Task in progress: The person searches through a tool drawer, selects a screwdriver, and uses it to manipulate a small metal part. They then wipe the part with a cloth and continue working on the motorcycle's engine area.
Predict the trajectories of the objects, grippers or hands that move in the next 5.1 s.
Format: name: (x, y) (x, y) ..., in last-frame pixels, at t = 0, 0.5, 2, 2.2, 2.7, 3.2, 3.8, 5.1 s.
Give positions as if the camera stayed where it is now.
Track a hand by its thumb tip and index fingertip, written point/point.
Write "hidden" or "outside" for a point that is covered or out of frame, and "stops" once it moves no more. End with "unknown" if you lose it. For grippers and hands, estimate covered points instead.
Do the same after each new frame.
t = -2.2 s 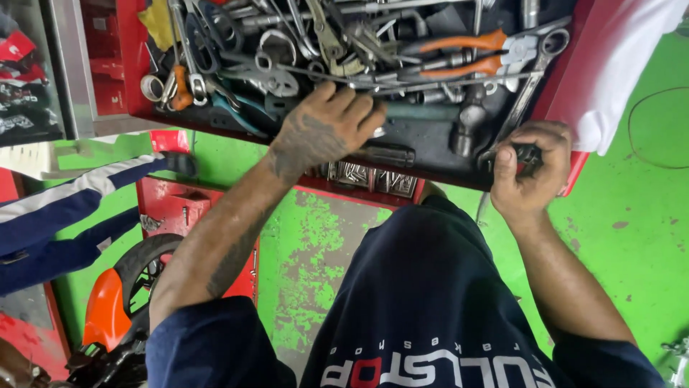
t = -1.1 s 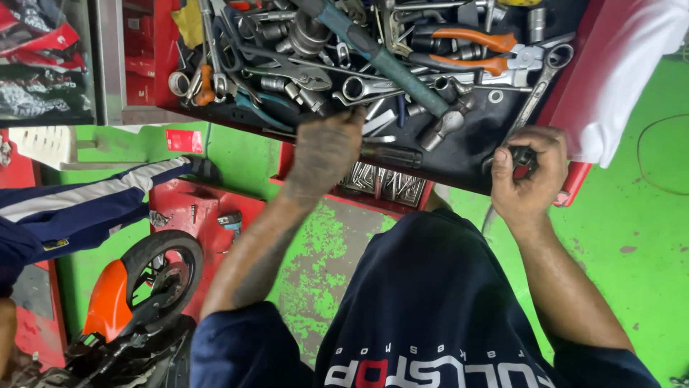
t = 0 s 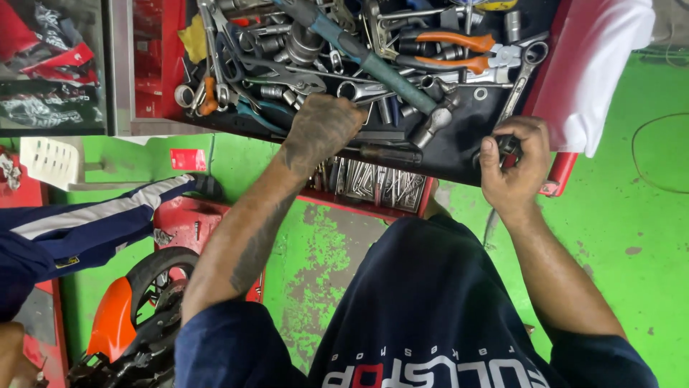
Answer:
small dark metal tensioner part: (508, 149) (505, 149) (477, 181) (477, 183) (498, 196) (442, 228) (386, 294) (359, 336)
thin silver screwdriver key: (368, 112) (362, 146) (416, 201) (414, 200) (440, 272) (380, 304) (314, 364) (311, 333)
left hand: (348, 124)/(346, 133) (344, 161)/(349, 154) (416, 194)/(429, 184) (398, 193)/(419, 189) (490, 262)/(492, 239) (419, 298)/(420, 277) (339, 362)/(346, 347) (303, 352)/(321, 341)
right hand: (490, 138)/(499, 132) (487, 138)/(497, 132) (448, 185)/(450, 185) (488, 155)/(469, 172) (523, 158)/(487, 183) (455, 200)/(427, 219) (390, 311)/(374, 282) (330, 340)/(338, 334)

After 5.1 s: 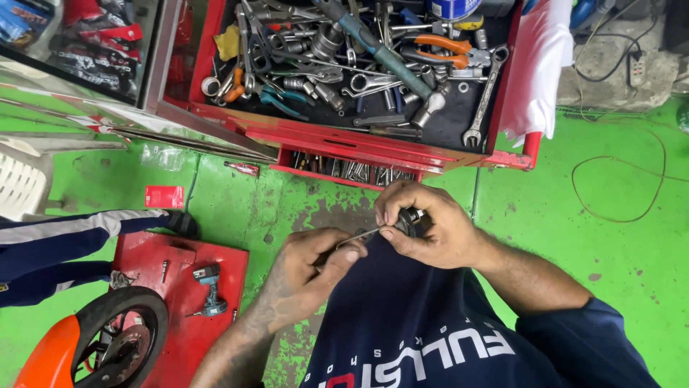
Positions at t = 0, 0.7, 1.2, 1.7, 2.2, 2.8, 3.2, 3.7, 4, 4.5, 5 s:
small dark metal tensioner part: (410, 221) (397, 222) (396, 219) (397, 223) (424, 205) (540, 116) (550, 102) (559, 102) (558, 93) (561, 98) (632, 228)
thin silver screwdriver key: (360, 236) (344, 233) (350, 234) (346, 232) (386, 214) (501, 140) (521, 121) (532, 121) (506, 119) (441, 124) hidden
left hand: (354, 250)/(366, 249) (338, 236)/(351, 231) (335, 244)/(358, 252) (330, 236)/(350, 224) (378, 221)/(380, 212) (505, 146)/(503, 156) (517, 123)/(503, 133) (533, 123)/(530, 131) (490, 119)/(510, 130) (451, 131)/(430, 130) (601, 269)/(584, 261)
right hand: (381, 233)/(390, 222) (372, 229)/(377, 220) (371, 226)/(378, 219) (370, 227)/(377, 223) (402, 208)/(407, 204) (520, 125)/(522, 121) (535, 111)/(536, 112) (543, 112)/(545, 112) (543, 99)/(543, 98) (563, 108)/(552, 102) (647, 219)/(624, 224)

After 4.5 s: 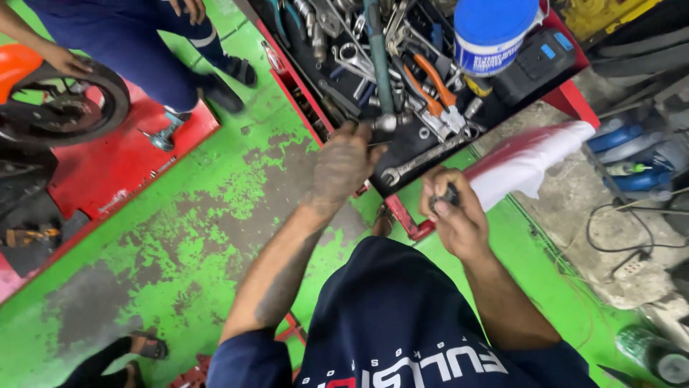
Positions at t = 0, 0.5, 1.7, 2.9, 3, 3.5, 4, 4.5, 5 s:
small dark metal tensioner part: (446, 197) (392, 319) outside outside outside outside outside outside outside
left hand: (378, 155)/(367, 140) (351, 335)/(345, 320) outside outside outside outside outside outside outside
right hand: (438, 205)/(439, 195) (403, 331)/(388, 320) outside outside outside outside outside outside outside

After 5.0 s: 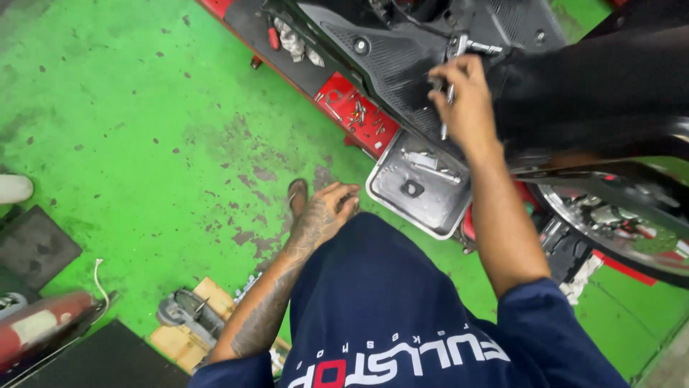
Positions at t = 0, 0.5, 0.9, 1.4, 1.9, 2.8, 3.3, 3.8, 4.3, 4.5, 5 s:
thin dark gasket: hidden hidden hidden hidden (370, 186) (462, 308) (476, 321) (481, 313) (473, 313) (468, 315) (479, 311)
left hand: (354, 198)/(359, 189) (279, 194)/(283, 190) (307, 126)/(309, 127) (354, 105)/(354, 104) (364, 185)/(363, 177) (465, 301)/(472, 301) (472, 310)/(482, 317) (476, 306)/(484, 312) (466, 307)/(478, 310) (464, 311)/(474, 310) (476, 316)/(471, 314)
right hand: (431, 97)/(432, 74) (442, 85)/(438, 60) (434, 92)/(434, 51) (374, 220)/(366, 240) (367, 200)/(382, 186) (458, 305)/(464, 298) (476, 324)/(477, 319) (478, 316)/(481, 313) (478, 316)/(481, 311) (473, 317)/(476, 312) (487, 319)/(490, 317)

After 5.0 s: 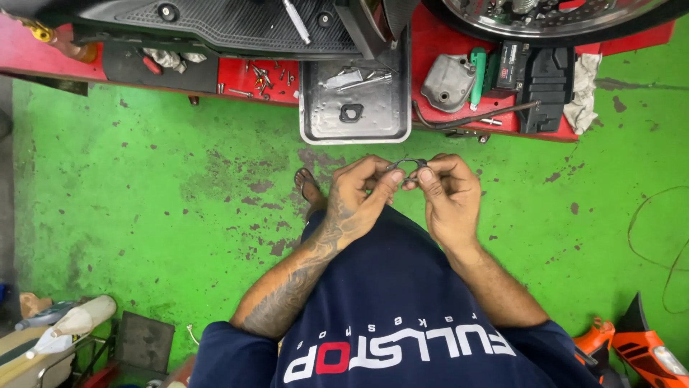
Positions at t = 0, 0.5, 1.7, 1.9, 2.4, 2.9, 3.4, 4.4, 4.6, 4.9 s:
thin dark gasket: (407, 168) (415, 173) (417, 164) (419, 170) (405, 181) (409, 185) (412, 155) (523, 118) (542, 121) (548, 115)
stained white cloth: (582, 94) (582, 94) (582, 94) (582, 94) (582, 94) (582, 94) (582, 94) (582, 94) (589, 84) (660, 103)
left hand: (399, 173)/(398, 175) (404, 175)/(399, 189) (396, 173)/(402, 165) (405, 172)/(398, 160) (417, 190)/(408, 174) (412, 188)/(385, 205) (417, 157)/(422, 133) (520, 114)/(518, 116) (538, 118)/(536, 118) (545, 112)/(541, 114)
right hand: (424, 171)/(425, 167) (435, 173)/(436, 171) (436, 167)/(429, 162) (438, 170)/(430, 166) (431, 176)/(426, 175) (419, 181)/(414, 181) (423, 158)/(425, 152) (587, 116)/(589, 118) (594, 114)/(595, 112) (670, 113)/(670, 108)

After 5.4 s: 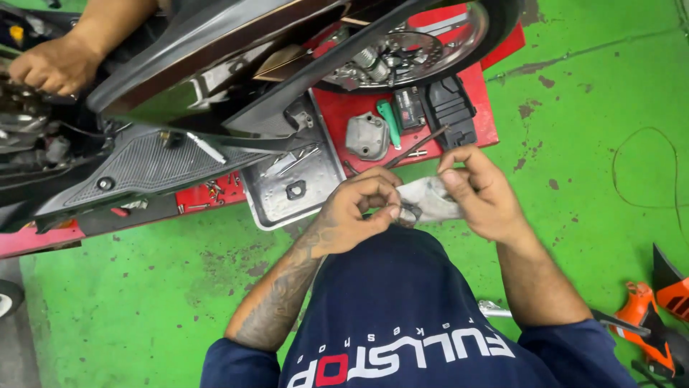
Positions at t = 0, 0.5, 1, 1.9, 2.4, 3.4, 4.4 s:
thin dark gasket: (407, 213) (354, 216) (371, 217) (394, 217) (403, 215) (374, 225) hidden
stained white cloth: (431, 200) hidden hidden (431, 185) (434, 195) (410, 202) (332, 211)
left hand: (397, 211)/(397, 206) (345, 212)/(343, 210) (365, 212)/(364, 206) (362, 239)/(368, 236) (358, 250)/(366, 245) (340, 263)/(347, 249) (268, 287)/(274, 288)

